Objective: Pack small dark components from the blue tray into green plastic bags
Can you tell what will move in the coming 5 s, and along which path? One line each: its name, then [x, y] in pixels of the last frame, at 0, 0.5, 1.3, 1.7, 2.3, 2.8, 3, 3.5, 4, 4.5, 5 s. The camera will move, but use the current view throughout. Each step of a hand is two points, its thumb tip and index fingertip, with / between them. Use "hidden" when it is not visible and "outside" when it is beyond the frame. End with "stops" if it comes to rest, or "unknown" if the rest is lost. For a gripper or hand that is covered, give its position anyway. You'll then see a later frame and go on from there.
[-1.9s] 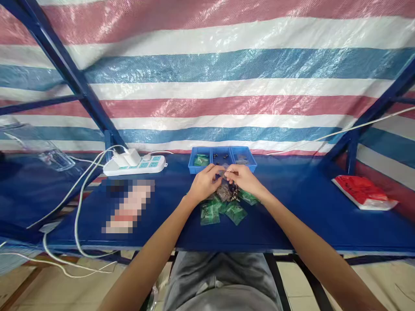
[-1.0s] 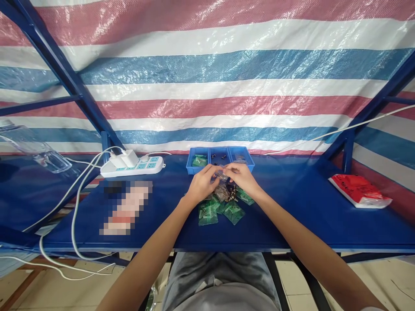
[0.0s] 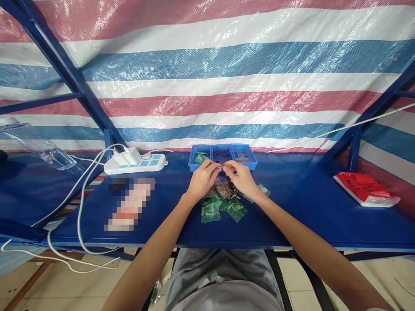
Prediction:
small clear plastic bag: [222, 168] [222, 170] [237, 157] [238, 157] stops
small dark component: hidden hidden hidden hidden [229, 180] [223, 173] stops
left hand: [220, 170]/[222, 168] [222, 175]/[223, 170] [217, 171]/[219, 162] [214, 171]/[217, 169] [216, 176]/[218, 176] [219, 177]/[221, 176] [220, 178]/[223, 177] [222, 178]/[222, 176] [221, 174]/[223, 174] [219, 173]/[222, 169] [220, 173]/[221, 170]
right hand: [225, 168]/[222, 169] [225, 166]/[224, 174] [236, 162]/[236, 152] [232, 165]/[228, 164] [233, 181]/[229, 182] [227, 174]/[223, 173] [227, 173]/[223, 173] [225, 172]/[223, 172] [225, 173]/[222, 173] [222, 173]/[222, 175] [222, 172]/[220, 176]

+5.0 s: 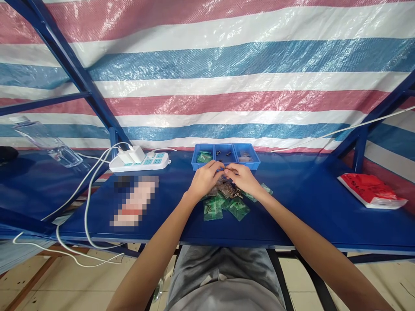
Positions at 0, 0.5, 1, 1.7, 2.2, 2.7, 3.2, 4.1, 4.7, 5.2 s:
right hand: [225, 170]/[223, 174] [225, 171]/[224, 174] [226, 170]/[225, 174] [227, 167]/[227, 171] [227, 168]/[225, 173] [226, 168]/[225, 173] [226, 170]/[225, 173] [227, 170]/[223, 172] [227, 170]/[225, 172] [239, 164]/[237, 165]

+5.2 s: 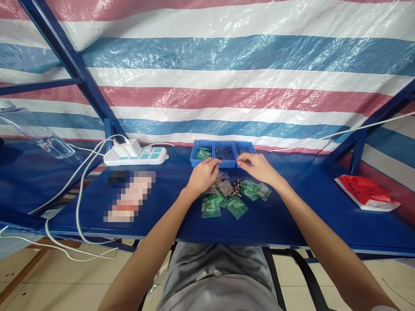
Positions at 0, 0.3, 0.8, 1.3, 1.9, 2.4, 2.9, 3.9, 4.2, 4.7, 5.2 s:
small green plastic bag: [263, 192] [263, 192] [259, 190] [258, 188] [235, 176] [231, 168] [223, 165] [224, 162] [223, 163] [224, 167] [225, 167]
left hand: [217, 167]/[222, 164] [220, 168]/[224, 168] [221, 170]/[224, 170] [220, 169]/[224, 169] [228, 178]/[231, 169] [224, 169]/[225, 171] [218, 165]/[217, 169] [218, 165]/[219, 162] [216, 164]/[218, 157] [217, 170]/[223, 164] [219, 172]/[224, 160]
right hand: [238, 163]/[236, 164] [252, 185]/[251, 177] [251, 192]/[247, 180] [256, 183]/[254, 184] [236, 168]/[236, 169] [233, 171]/[231, 168] [224, 165]/[224, 168] [224, 166]/[223, 163] [224, 166]/[227, 176] [225, 166]/[226, 175] [230, 165]/[226, 163]

